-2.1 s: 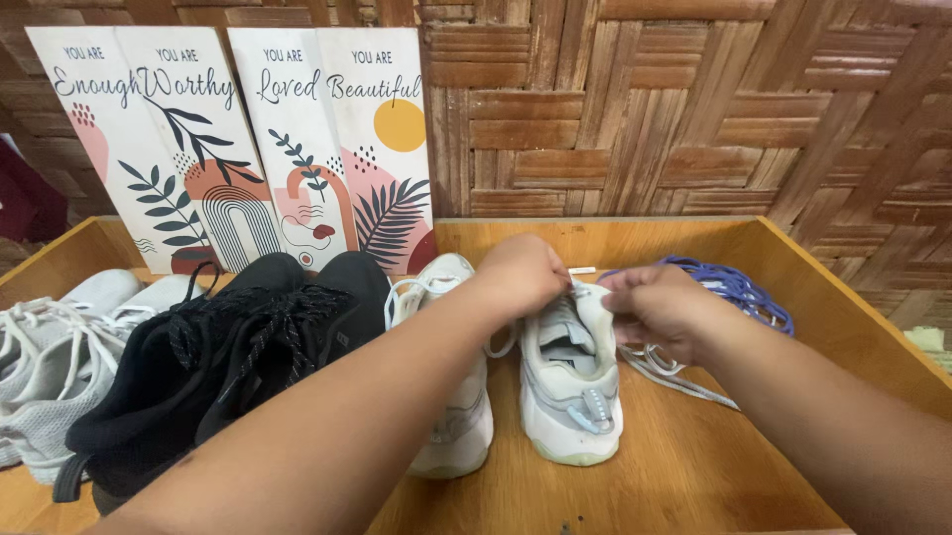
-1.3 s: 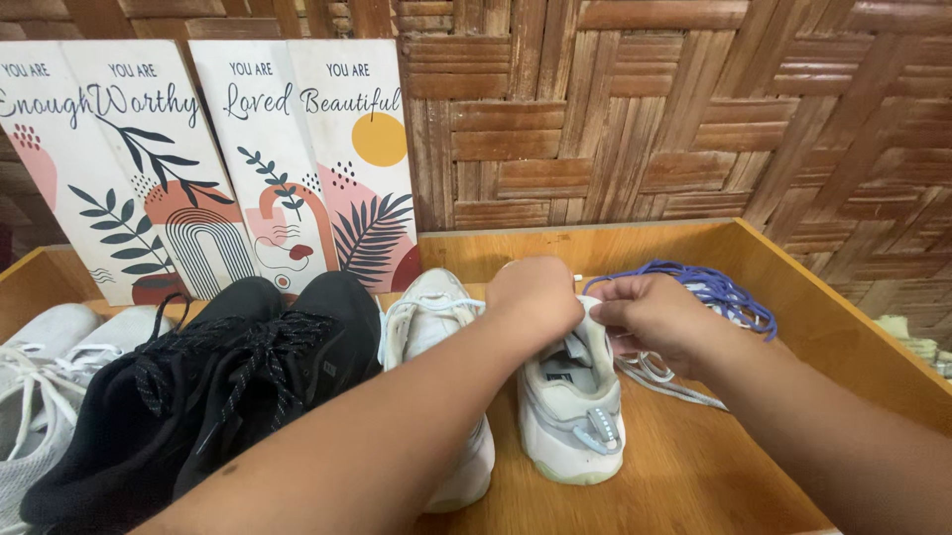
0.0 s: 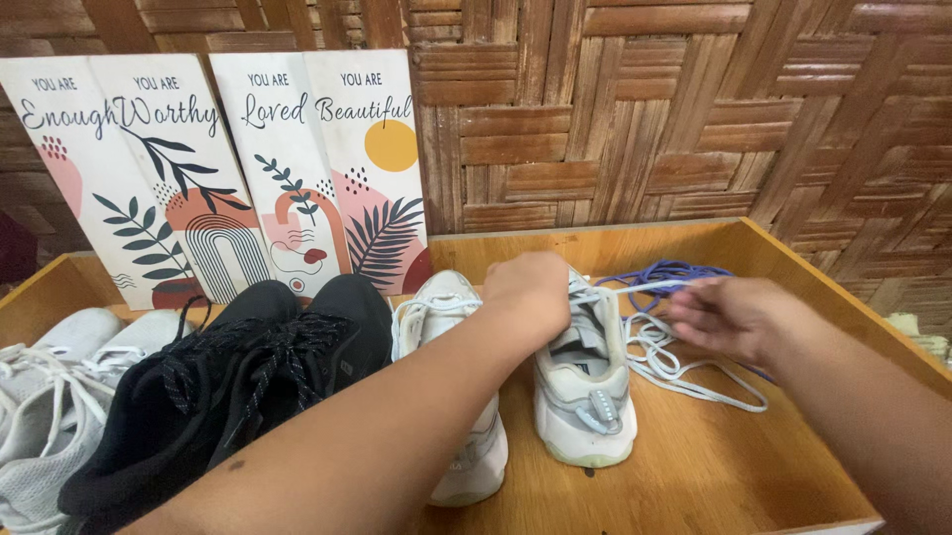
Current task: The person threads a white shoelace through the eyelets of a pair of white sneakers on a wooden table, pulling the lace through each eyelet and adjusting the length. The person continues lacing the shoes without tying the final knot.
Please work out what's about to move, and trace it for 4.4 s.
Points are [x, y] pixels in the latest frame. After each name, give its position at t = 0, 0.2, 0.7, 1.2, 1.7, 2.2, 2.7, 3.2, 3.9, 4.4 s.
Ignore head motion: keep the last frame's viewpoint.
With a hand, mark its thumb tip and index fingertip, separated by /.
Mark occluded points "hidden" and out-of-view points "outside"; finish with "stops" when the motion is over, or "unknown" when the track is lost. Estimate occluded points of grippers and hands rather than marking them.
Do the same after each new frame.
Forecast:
white sneaker with grey heel tab: [583, 374] [582, 373] [594, 380] [610, 365] [624, 358] [611, 355] [613, 353] [622, 361] [627, 360] [625, 353]
white shoelace: [632, 290] [662, 287] [597, 293] [639, 287] [607, 286] [617, 294] [590, 286] [612, 298] [655, 168] [597, 230]
left hand: [546, 307]/[548, 293] [552, 307]/[554, 294] [576, 293]/[568, 281] [576, 295]/[569, 283] [581, 321]/[581, 261] [572, 318]/[547, 273] [548, 300]/[542, 276] [590, 297]/[587, 292] [624, 264]/[617, 260] [584, 181]/[581, 189]
right hand: [702, 285]/[687, 287] [771, 284]/[757, 284] [605, 292]/[597, 301] [730, 264]/[728, 274] [618, 292]/[616, 299] [663, 301]/[658, 297] [611, 296]/[605, 299] [617, 297]/[614, 310] [692, 57]/[691, 93] [608, 279]/[588, 281]

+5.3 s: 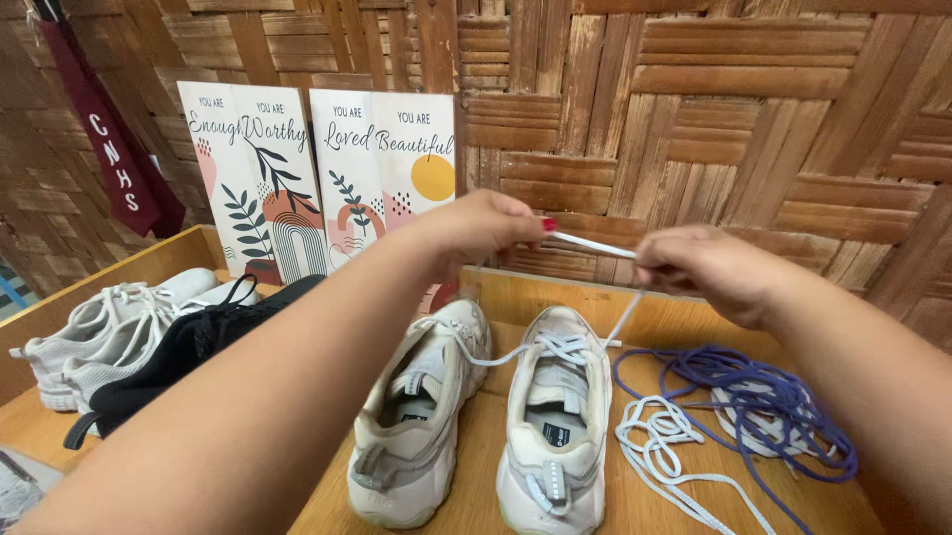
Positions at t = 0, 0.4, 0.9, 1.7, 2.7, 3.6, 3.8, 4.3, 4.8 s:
white sneaker with grey heel tab: [556, 424] [556, 424] [556, 424] [556, 424] [552, 432] [528, 424] [536, 430] [528, 423] [539, 432]
white shoelace: [617, 256] [626, 231] [633, 294] [585, 309] [532, 354] [513, 317] [494, 292] [515, 327] [493, 314]
left hand: [547, 233]/[533, 249] [536, 220]/[536, 233] [587, 185]/[580, 216] [570, 248]/[559, 263] [518, 364]/[521, 350] [500, 299]/[489, 311] [461, 275]/[430, 255] [508, 335]/[501, 337] [456, 297]/[451, 296]
right hand: [644, 256]/[642, 276] [658, 234]/[660, 258] [599, 188]/[605, 217] [578, 262]/[567, 264] [546, 357]/[560, 360] [519, 349]/[532, 349] [523, 359]/[533, 354] [511, 317]/[511, 326] [506, 369]/[523, 327]

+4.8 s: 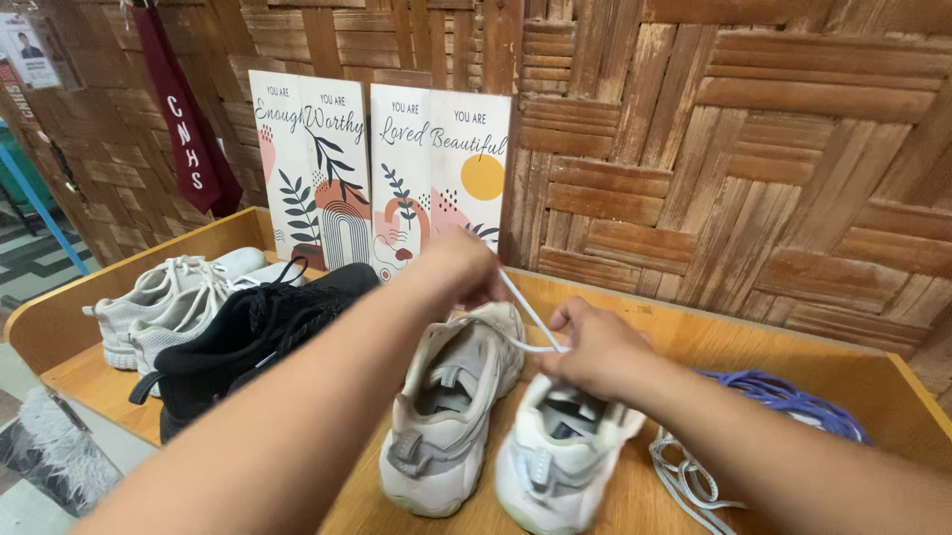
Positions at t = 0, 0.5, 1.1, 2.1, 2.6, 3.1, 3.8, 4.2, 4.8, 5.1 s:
white sneaker with grey heel tab: [568, 434] [589, 432] stops
white shoelace: [530, 312] [528, 342] [585, 356] [570, 345] [687, 325] [568, 306] [722, 305] [840, 320] [737, 317] [704, 332]
left hand: [494, 292]/[490, 290] [481, 244]/[481, 240] [569, 370]/[569, 364] [582, 301]/[576, 320] [592, 283]/[599, 290] [581, 285]/[580, 294] [638, 320]/[628, 347] [799, 312]/[774, 333] [880, 307]/[878, 320] [828, 279]/[816, 288]
right hand: [539, 368]/[559, 328] [584, 399]/[627, 305] [610, 388]/[628, 366] [599, 312]/[596, 329] [704, 253]/[677, 255] [573, 343]/[579, 353] [894, 224]/[844, 262] outside outside/[950, 289] [873, 261]/[838, 267]

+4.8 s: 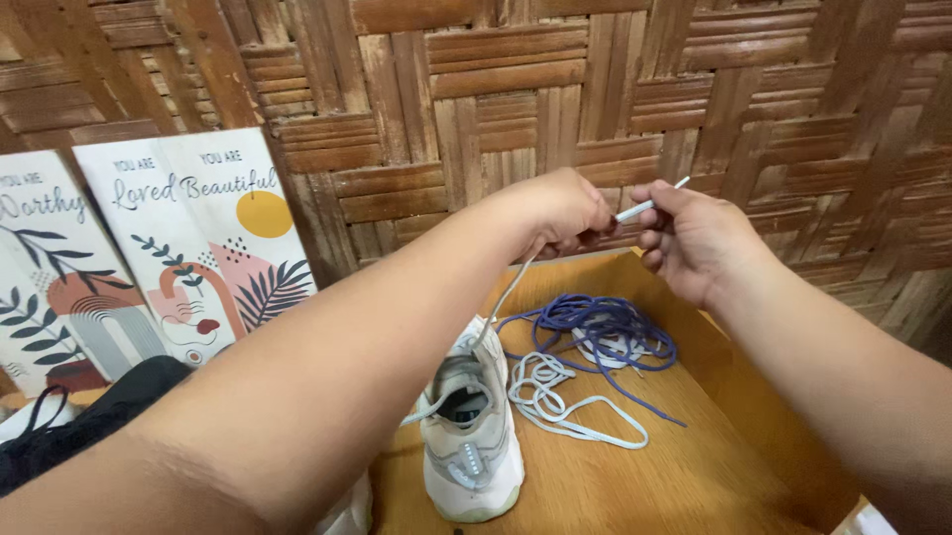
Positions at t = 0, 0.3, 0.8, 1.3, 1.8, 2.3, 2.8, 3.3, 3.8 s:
white shoelace: [528, 267] [510, 289] [403, 352] [429, 419] [456, 393] [466, 358] [534, 325] [463, 372] [466, 382]
left hand: [609, 223]/[611, 233] [573, 214]/[570, 223] [451, 251]/[449, 252] [456, 346]/[455, 352] [460, 346]/[450, 342] [466, 335]/[454, 351] [456, 362]/[440, 358] [432, 327]/[436, 331] [439, 420]/[436, 416]
right hand: [656, 185]/[637, 196] [591, 193]/[575, 204] [473, 351]/[486, 352] [489, 345]/[486, 353] [488, 342]/[480, 351] [511, 333]/[507, 345] [655, 296]/[642, 302] [530, 350]/[509, 322] [527, 325]/[517, 332]

